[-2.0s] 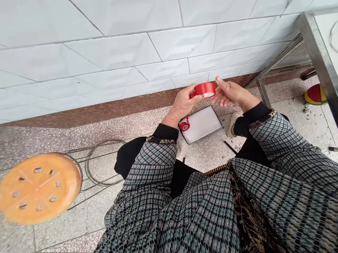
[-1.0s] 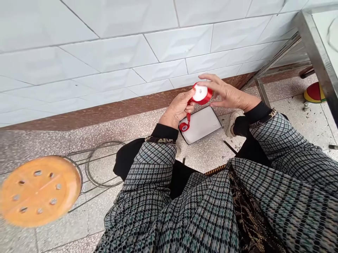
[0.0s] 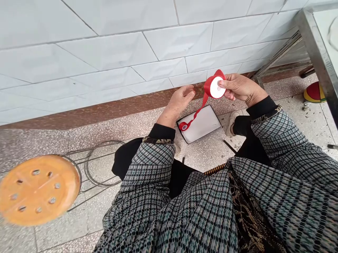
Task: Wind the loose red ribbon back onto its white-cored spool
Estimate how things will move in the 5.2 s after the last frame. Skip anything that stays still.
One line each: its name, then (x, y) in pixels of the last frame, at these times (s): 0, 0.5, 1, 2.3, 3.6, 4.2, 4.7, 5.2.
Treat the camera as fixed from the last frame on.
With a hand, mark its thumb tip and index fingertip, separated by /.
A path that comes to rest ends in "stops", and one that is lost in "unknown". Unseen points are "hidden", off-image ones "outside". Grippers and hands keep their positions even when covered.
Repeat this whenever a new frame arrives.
red ribbon spool with white core: (216, 86) (213, 101) (214, 99) (213, 105) (211, 101) (210, 95) (210, 94) (208, 92)
left hand: (197, 91)/(197, 87) (204, 97)/(212, 81) (203, 97)/(209, 86) (208, 104)/(202, 106) (204, 91)/(191, 104) (206, 97)/(198, 107) (201, 89)/(194, 105) (202, 92)/(199, 95)
right hand: (209, 78)/(217, 88) (213, 98)/(215, 101) (208, 100)/(212, 101) (212, 109)/(213, 105) (210, 107)/(214, 102) (206, 100)/(210, 95) (208, 100)/(209, 93) (209, 93)/(207, 91)

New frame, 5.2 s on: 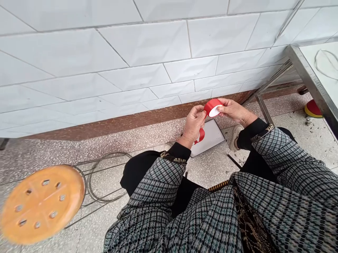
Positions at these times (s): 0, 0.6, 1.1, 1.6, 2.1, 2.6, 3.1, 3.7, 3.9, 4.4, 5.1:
red ribbon spool with white core: (213, 108) (209, 107) (207, 108) (213, 115) (211, 115) (210, 109) (210, 108) (208, 107) (207, 107) (208, 114) (208, 106)
left hand: (209, 108)/(205, 110) (204, 108)/(206, 108) (206, 108)/(204, 114) (209, 116)/(205, 118) (206, 111)/(196, 118) (206, 109)/(201, 119) (206, 110)/(203, 121) (207, 110)/(204, 107) (208, 111)/(206, 107) (210, 117)/(206, 114) (209, 111)/(202, 117)
right hand: (215, 109)/(212, 107) (205, 106)/(208, 109) (205, 111)/(204, 108) (215, 119)/(211, 115) (212, 118)/(210, 113) (209, 114)/(206, 107) (208, 112)/(207, 105) (207, 109)/(205, 107) (205, 109)/(204, 109) (209, 115)/(202, 108) (206, 108)/(206, 108)

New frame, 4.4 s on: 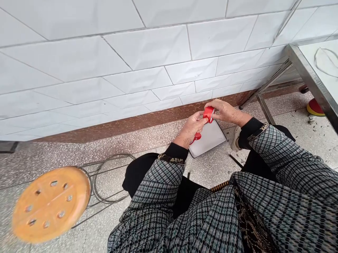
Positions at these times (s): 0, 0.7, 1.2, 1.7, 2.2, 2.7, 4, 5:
red ribbon spool with white core: (209, 115) (209, 106) (209, 107) (209, 108) (208, 111) (212, 103) (208, 109) (213, 101)
left hand: (211, 117)/(207, 114) (210, 111)/(203, 117) (208, 110)/(202, 118) (211, 112)/(206, 108) (212, 118)/(208, 111) (209, 111)/(205, 117) (211, 114)/(207, 111) (206, 112)/(204, 116)
right hand: (210, 115)/(203, 108) (207, 108)/(206, 109) (206, 108)/(206, 109) (206, 110)/(206, 111) (206, 113)/(202, 106) (213, 106)/(209, 100) (204, 113)/(205, 113) unknown

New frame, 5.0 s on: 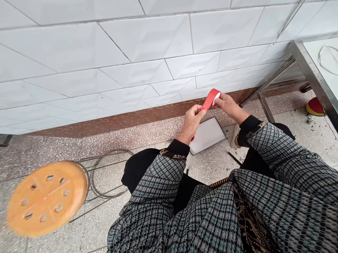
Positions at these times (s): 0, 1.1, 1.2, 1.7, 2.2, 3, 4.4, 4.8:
red ribbon spool with white core: (213, 98) (211, 103) (211, 103) (211, 104) (209, 105) (212, 101) (212, 107) (210, 109)
left hand: (207, 109)/(204, 112) (210, 106)/(207, 116) (211, 107)/(208, 116) (209, 111)/(206, 105) (210, 111)/(208, 106) (208, 105)/(207, 114) (214, 116)/(210, 107) (212, 116)/(208, 110)

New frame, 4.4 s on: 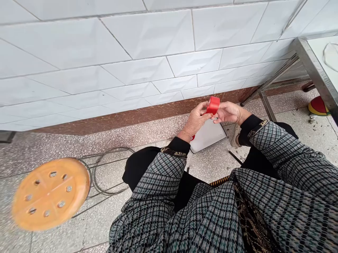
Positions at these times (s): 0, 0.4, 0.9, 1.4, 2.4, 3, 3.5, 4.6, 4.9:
red ribbon spool with white core: (213, 105) (211, 108) (216, 97) (214, 97) (209, 104) (215, 96) (213, 98) (207, 102) (204, 102)
left hand: (215, 114)/(211, 105) (213, 114)/(209, 109) (210, 107)/(205, 111) (212, 106)/(209, 113) (213, 110)/(208, 106) (210, 106)/(205, 110) (212, 106)/(208, 114) (207, 108)/(204, 102) (207, 106)/(203, 102)
right hand: (210, 106)/(208, 108) (212, 109)/(208, 103) (216, 101)/(212, 92) (208, 100)/(208, 97) (207, 108)/(204, 101) (214, 100)/(211, 93) (207, 101)/(209, 104) (203, 103)/(206, 104) (200, 103)/(202, 104)

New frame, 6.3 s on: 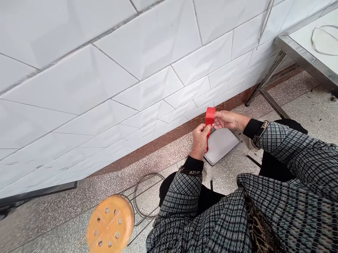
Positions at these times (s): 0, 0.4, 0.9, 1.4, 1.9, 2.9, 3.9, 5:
red ribbon spool with white core: (211, 115) (211, 113) (211, 116) (211, 119) (210, 122) (210, 115) (212, 116) (214, 108)
left hand: (212, 124)/(209, 130) (211, 125)/(211, 131) (213, 124)/(210, 132) (214, 125)/(209, 118) (213, 127)/(209, 123) (212, 121)/(209, 128) (212, 125)/(208, 117) (210, 122)/(209, 128)
right hand: (210, 117)/(209, 119) (210, 114)/(208, 117) (208, 117)/(208, 120) (208, 121)/(209, 123) (210, 125)/(208, 122) (208, 118)/(209, 119) (207, 119)/(208, 121) (213, 112)/(215, 112)

